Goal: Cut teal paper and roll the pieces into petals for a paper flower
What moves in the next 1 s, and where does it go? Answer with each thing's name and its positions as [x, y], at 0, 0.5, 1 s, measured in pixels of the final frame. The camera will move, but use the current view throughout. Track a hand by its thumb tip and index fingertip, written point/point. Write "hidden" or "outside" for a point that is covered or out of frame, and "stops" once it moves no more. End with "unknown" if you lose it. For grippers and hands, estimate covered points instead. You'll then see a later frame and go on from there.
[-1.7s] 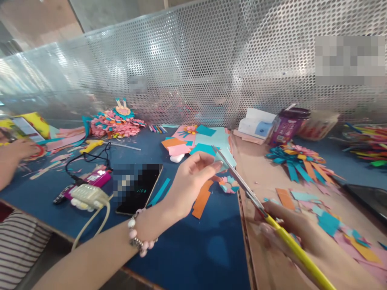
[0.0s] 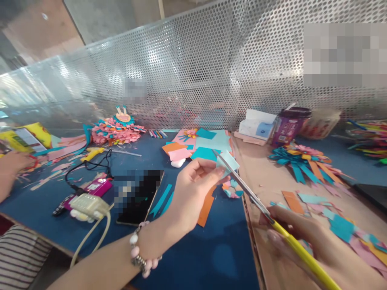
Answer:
right hand: [262, 231]/[278, 247] [262, 230]/[270, 243] [261, 232]/[280, 252]

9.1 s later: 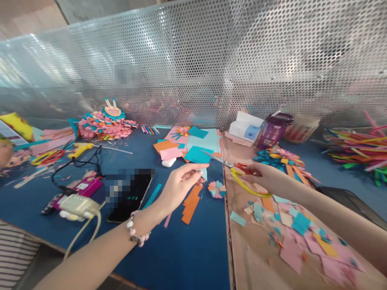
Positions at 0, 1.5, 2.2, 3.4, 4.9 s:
scissors with red and yellow handles: [235, 170] hidden [236, 218] [234, 219] [241, 178]
left hand: [202, 172]/[208, 166] [201, 172]/[198, 169] [202, 174]/[198, 168] [203, 176]/[199, 172] [198, 171]/[199, 168]

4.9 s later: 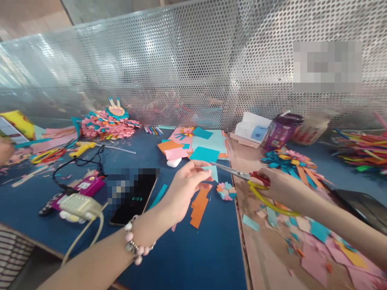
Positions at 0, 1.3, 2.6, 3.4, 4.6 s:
small light teal paper piece: [211, 173] [215, 174] [219, 178] [216, 180] [213, 178]
left hand: [211, 170]/[211, 167] [215, 172]/[216, 176] [219, 177]/[219, 177] [219, 182]/[220, 177] [214, 178]/[217, 179]
right hand: [254, 185]/[260, 184] [220, 177]/[219, 179] [223, 182]/[221, 182] [223, 178]/[225, 185] [218, 187]/[214, 185]

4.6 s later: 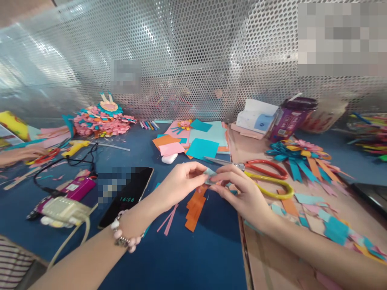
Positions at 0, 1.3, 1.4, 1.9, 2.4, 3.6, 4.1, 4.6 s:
small light teal paper piece: [209, 176] [214, 179] [213, 179] [213, 181] [216, 181] [212, 168] [205, 162] [195, 152]
left hand: [210, 176]/[214, 176] [215, 183]/[220, 182] [216, 183]/[220, 183] [216, 184]/[222, 181] [216, 184]/[222, 183] [209, 170]/[207, 169] [203, 164]/[202, 163] [194, 154]/[194, 154]
right hand: [215, 185]/[211, 183] [216, 179]/[217, 179] [216, 179]/[217, 179] [217, 180]/[218, 180] [222, 181]/[218, 181] [247, 194]/[234, 192] [264, 229]/[252, 225] [227, 224]/[208, 199]

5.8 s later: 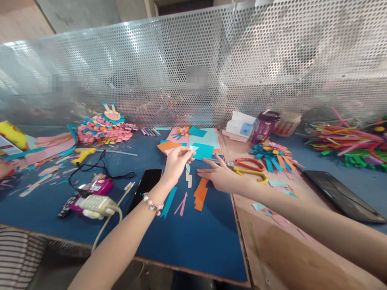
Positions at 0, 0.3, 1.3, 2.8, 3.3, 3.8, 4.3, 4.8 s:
scissors with red and yellow handles: [237, 166] [237, 166] [237, 166] hidden [231, 157] stops
small light teal paper piece: [193, 150] [193, 150] [195, 152] [203, 158] [200, 156] [209, 164] [193, 150] [191, 150]
left hand: [193, 151]/[192, 151] [193, 151]/[192, 151] [194, 152]/[193, 152] [201, 159]/[200, 160] [200, 158]/[198, 159] [207, 166]/[206, 165] [192, 153]/[193, 151] [189, 151]/[189, 150]
right hand: [213, 180]/[198, 175] [217, 179]/[203, 175] [218, 186]/[210, 178] unknown

